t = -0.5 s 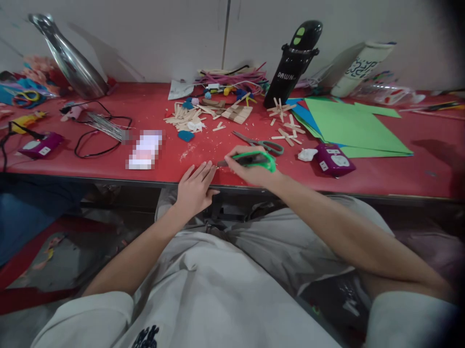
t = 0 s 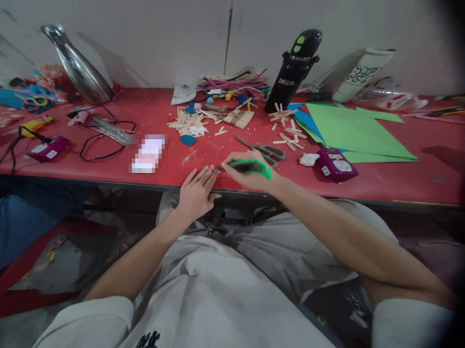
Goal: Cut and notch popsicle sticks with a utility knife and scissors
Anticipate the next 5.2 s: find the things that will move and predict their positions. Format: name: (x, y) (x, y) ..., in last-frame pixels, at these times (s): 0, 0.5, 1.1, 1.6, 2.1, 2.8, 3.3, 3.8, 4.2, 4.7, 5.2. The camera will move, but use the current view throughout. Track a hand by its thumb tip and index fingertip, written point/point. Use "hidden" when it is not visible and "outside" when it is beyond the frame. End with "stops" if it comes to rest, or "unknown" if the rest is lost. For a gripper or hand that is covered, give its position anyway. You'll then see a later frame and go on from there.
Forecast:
green and black utility knife: (247, 167) (245, 173) (249, 166) (252, 161) (251, 161) (250, 162) (251, 161) (253, 158) (251, 160) (253, 157) (251, 167)

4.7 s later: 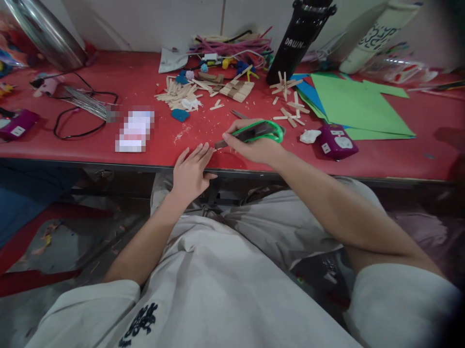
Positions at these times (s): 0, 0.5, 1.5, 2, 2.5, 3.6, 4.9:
green and black utility knife: (252, 133) (249, 145) (252, 134) (254, 139) stops
right hand: (221, 139)/(225, 147) (222, 141)/(226, 146) (220, 140)/(227, 147) (225, 135)/(230, 144) (223, 138)/(227, 145) (232, 138)/(235, 143) (233, 138)/(234, 143)

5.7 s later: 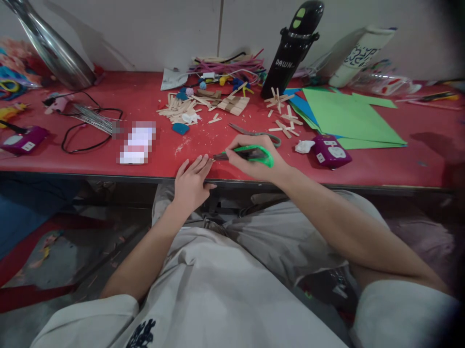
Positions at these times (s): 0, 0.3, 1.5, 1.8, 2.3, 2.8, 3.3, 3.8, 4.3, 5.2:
green and black utility knife: (246, 153) (248, 144) (248, 142) (248, 146) (247, 150) (246, 151) (245, 154) (243, 153) (242, 156) (246, 148)

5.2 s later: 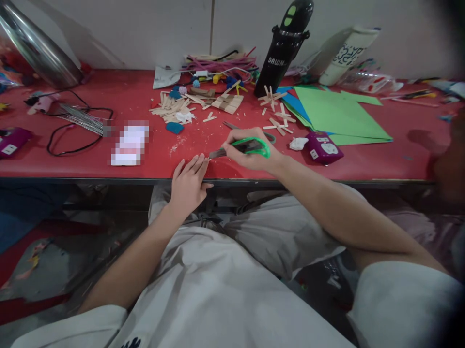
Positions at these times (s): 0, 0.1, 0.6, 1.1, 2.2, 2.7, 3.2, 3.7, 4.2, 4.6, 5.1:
green and black utility knife: (243, 147) (236, 164) (248, 140) (247, 142) (243, 150) (240, 150) (239, 153) (239, 152) (240, 150) (240, 150) (236, 162)
left hand: (207, 182)/(210, 160) (207, 182)/(209, 160) (207, 182)/(210, 160) (207, 183)/(208, 159) (207, 192)/(214, 168) (207, 187)/(214, 167) (205, 182)/(215, 167) stops
right hand: (221, 150)/(227, 157) (219, 155)/(225, 160) (226, 138)/(231, 146) (225, 142)/(230, 149) (220, 147)/(227, 157) (219, 146)/(225, 157) (217, 149)/(223, 158) (219, 149)/(224, 157) (219, 147)/(224, 157) (218, 148)/(224, 157) (216, 158)/(222, 164)

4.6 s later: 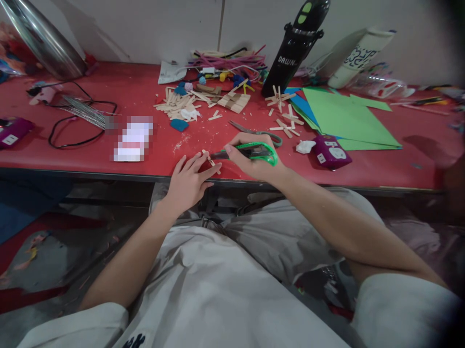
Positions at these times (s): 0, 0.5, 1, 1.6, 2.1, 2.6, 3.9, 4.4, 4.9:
green and black utility knife: (247, 151) (243, 163) (245, 160) (249, 147) (247, 151) (248, 149) (242, 159) (247, 147) (251, 150)
right hand: (225, 147)/(230, 157) (223, 158)/(228, 164) (225, 153)/(230, 162) (224, 150)/(228, 159) (226, 150)/(229, 158) (227, 146)/(230, 155) (221, 156)/(226, 162) (223, 151)/(228, 158) (229, 143)/(233, 154)

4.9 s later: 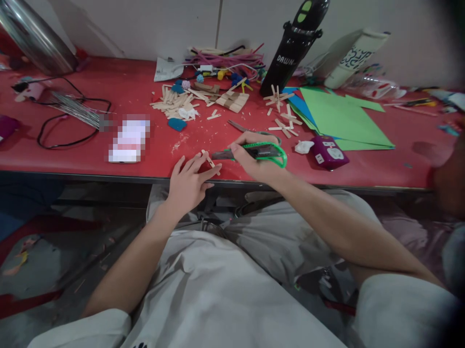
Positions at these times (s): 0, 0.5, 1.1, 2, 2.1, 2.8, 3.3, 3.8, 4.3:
green and black utility knife: (252, 152) (247, 153) (243, 157) (245, 157) (248, 157) (244, 157) (245, 155) (243, 156) (239, 165)
right hand: (230, 145)/(234, 156) (225, 146)/(231, 157) (222, 156)/(227, 164) (227, 151)/(230, 161) (229, 149)/(232, 160) (225, 151)/(229, 161) (227, 149)/(230, 159) (225, 151)/(229, 160) (221, 157)/(226, 164)

